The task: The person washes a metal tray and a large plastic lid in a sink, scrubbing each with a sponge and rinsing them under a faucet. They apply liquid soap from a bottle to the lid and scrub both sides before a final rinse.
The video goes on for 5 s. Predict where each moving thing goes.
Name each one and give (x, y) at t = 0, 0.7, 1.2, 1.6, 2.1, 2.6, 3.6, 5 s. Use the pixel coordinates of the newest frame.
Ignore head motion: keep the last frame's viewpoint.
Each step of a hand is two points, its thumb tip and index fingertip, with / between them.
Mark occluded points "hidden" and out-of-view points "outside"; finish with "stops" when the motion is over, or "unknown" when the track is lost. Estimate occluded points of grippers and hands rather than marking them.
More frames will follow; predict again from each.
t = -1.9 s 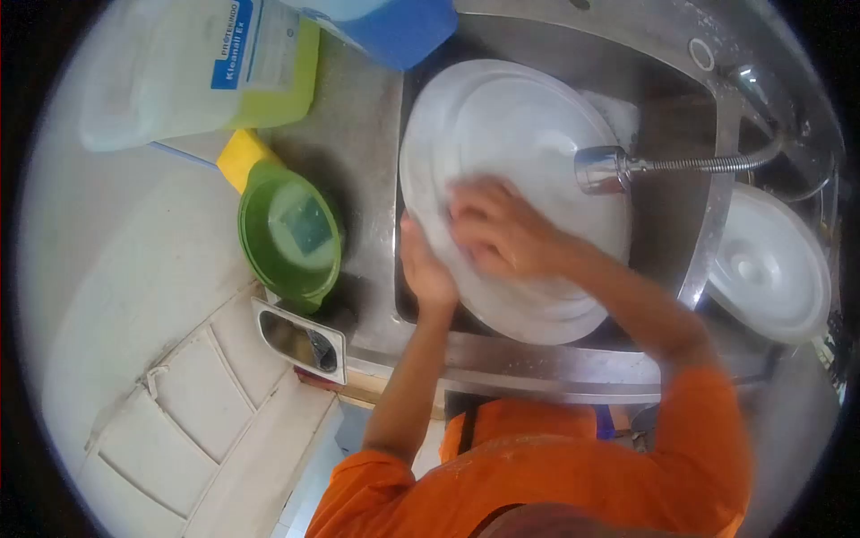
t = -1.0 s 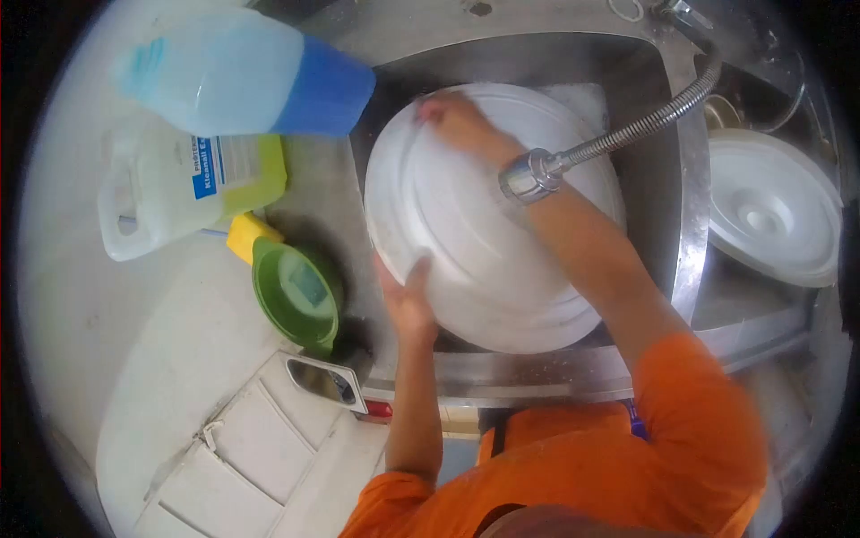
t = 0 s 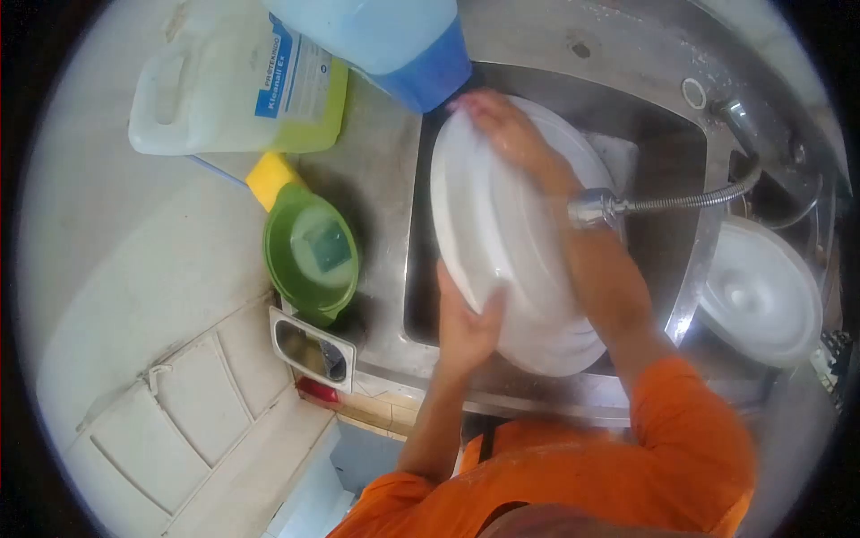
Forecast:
large white plastic lid: (524, 231) (522, 239) (524, 256) (523, 257) (525, 272) (532, 257) (533, 261) (523, 258)
purple scrubbing sponge: (461, 104) (436, 287) (448, 316) (452, 321) (440, 301) (489, 336) (551, 355) (545, 345)
left hand: (503, 286)/(465, 239) (395, 288)/(428, 251) (381, 288)/(456, 271) (391, 290)/(456, 260) (388, 286)/(455, 263) (455, 251)/(470, 237) (427, 239)/(463, 225) (428, 274)/(449, 251)
right hand: (481, 100)/(462, 103) (467, 301)/(444, 289) (473, 343)/(458, 334) (460, 334)/(457, 322) (438, 301)/(446, 293) (482, 344)/(488, 326) (547, 378)/(550, 372) (543, 364)/(532, 335)

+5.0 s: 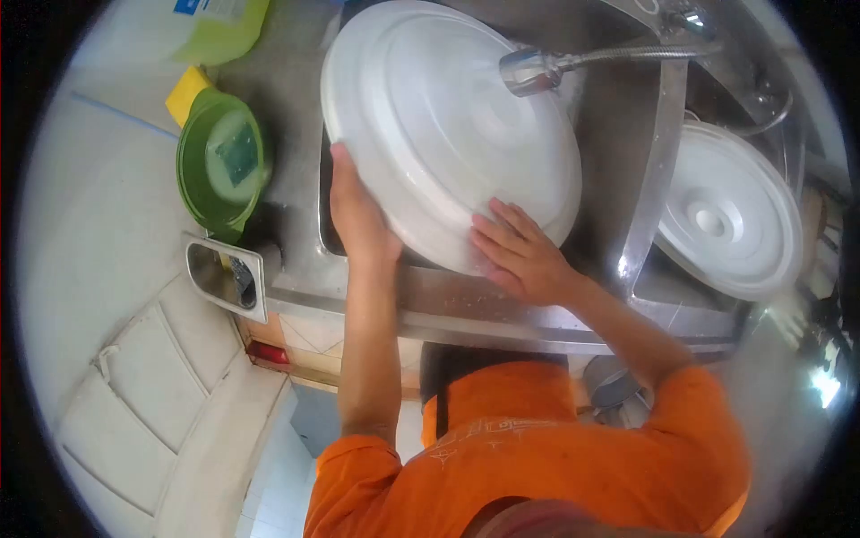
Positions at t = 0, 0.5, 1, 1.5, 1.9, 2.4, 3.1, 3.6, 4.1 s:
large white plastic lid: (451, 134) (474, 139) (460, 138) (466, 141) (468, 150) (450, 156) (450, 137) (454, 149) (474, 150)
purple scrubbing sponge: (486, 245) (461, 45) (501, 148) hidden hidden hidden (412, 245) (422, 240) (389, 182)
left hand: (336, 152)/(365, 135) (392, 180)/(369, 164) (335, 112)/(336, 113) (339, 191)/(368, 147) (324, 216)/(391, 158) (294, 231)/(376, 158) (259, 189)/(346, 115) (262, 159)/(342, 104) (325, 177)/(388, 130)
right hand: (487, 270)/(469, 231) (462, 49)/(454, 29) (500, 165)/(500, 126) (399, 210)/(381, 156) (293, 86)/(291, 73) (315, 75)/(316, 69) (449, 280)/(418, 274) (440, 277)/(411, 242) (380, 192)/(391, 131)

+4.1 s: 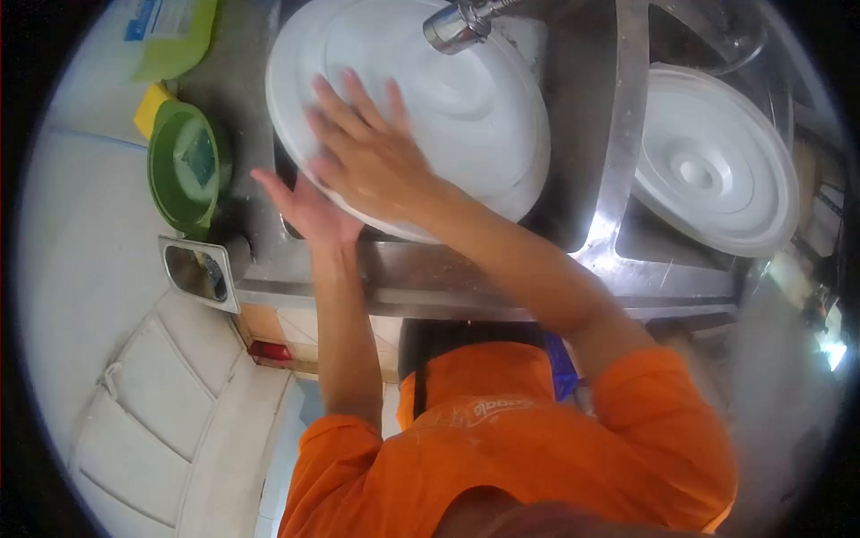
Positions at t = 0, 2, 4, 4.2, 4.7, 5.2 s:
large white plastic lid: (410, 114) hidden hidden (356, 99) (378, 91) (386, 112)
purple scrubbing sponge: (327, 159) hidden hidden (314, 112) (295, 179) (457, 246)

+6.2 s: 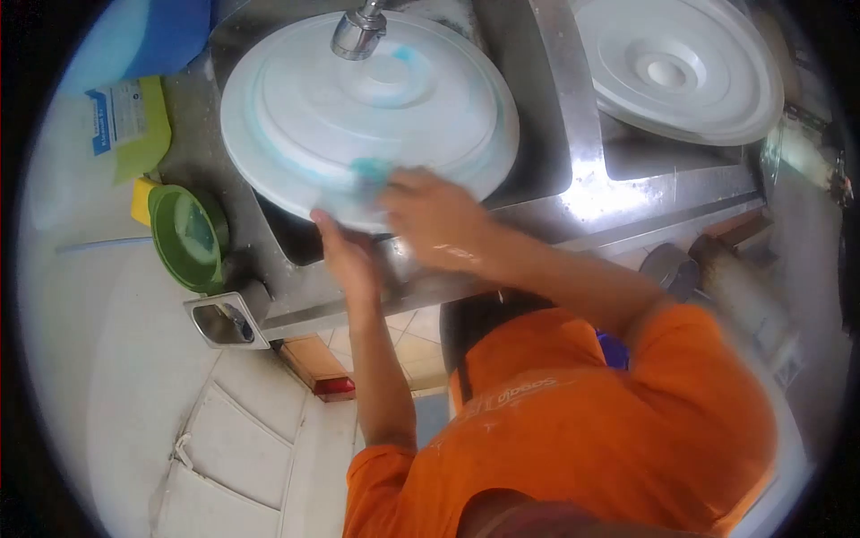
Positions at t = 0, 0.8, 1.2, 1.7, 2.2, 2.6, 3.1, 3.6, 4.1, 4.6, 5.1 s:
large white plastic lid: (370, 118) (373, 116) (359, 124) (339, 122) (341, 124) (353, 117) (357, 119) (359, 121) (371, 118) (381, 114) (385, 116)
purple scrubbing sponge: (374, 191) (378, 196) (401, 204) (362, 211) (407, 210) (444, 175) (391, 212) (436, 201) (423, 211) (410, 207) (333, 180)
left hand: (308, 212)/(340, 184) (322, 203)/(347, 179) (287, 193)/(312, 173) (219, 157)/(241, 140) (230, 152)/(251, 139) (222, 142)/(248, 131) (279, 191)/(299, 172) (294, 194)/(309, 175) (303, 201)/(326, 178) (349, 210)/(364, 184) (301, 193)/(309, 174)
right hand: (407, 211)/(393, 198) (410, 210)/(399, 197) (414, 230)/(398, 207) (367, 247)/(363, 230) (399, 233)/(367, 217) (435, 209)/(407, 174) (445, 218)/(414, 185) (442, 213)/(439, 181) (423, 213)/(419, 190) (424, 211)/(419, 194) (364, 229)/(350, 194)

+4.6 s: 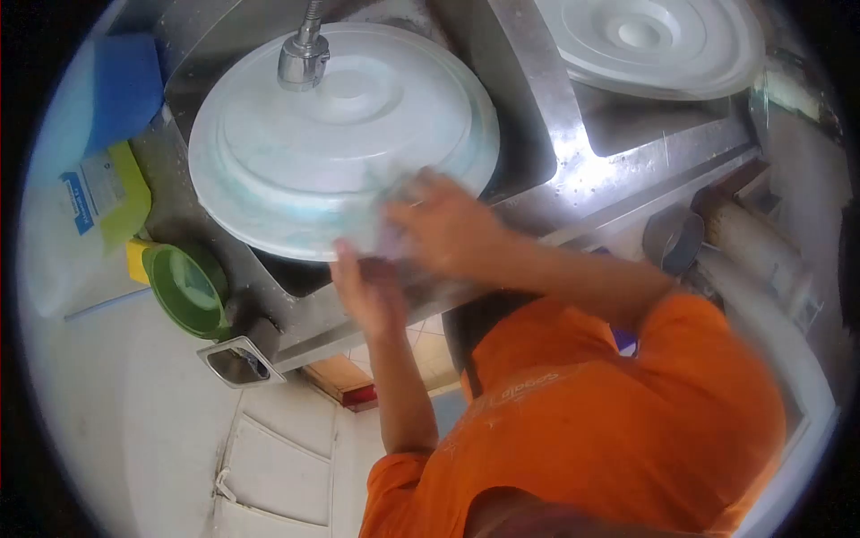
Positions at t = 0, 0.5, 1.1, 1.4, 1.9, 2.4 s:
large white plastic lid: (344, 137) (346, 141) (333, 158) (298, 182) stops
purple scrubbing sponge: (392, 226) (305, 222) (489, 203) (462, 90) (400, 77) (340, 14)
left hand: (331, 242)/(343, 211) (277, 241)/(284, 215) (306, 311)/(289, 271) (335, 346)/(317, 300) (357, 337)/(339, 293) (353, 337)/(350, 311)
right hand: (407, 229)/(399, 211) (345, 264)/(324, 233) (499, 220)/(483, 200) (470, 104)/(460, 87) (407, 93)/(408, 77) (342, 28)/(330, 16)

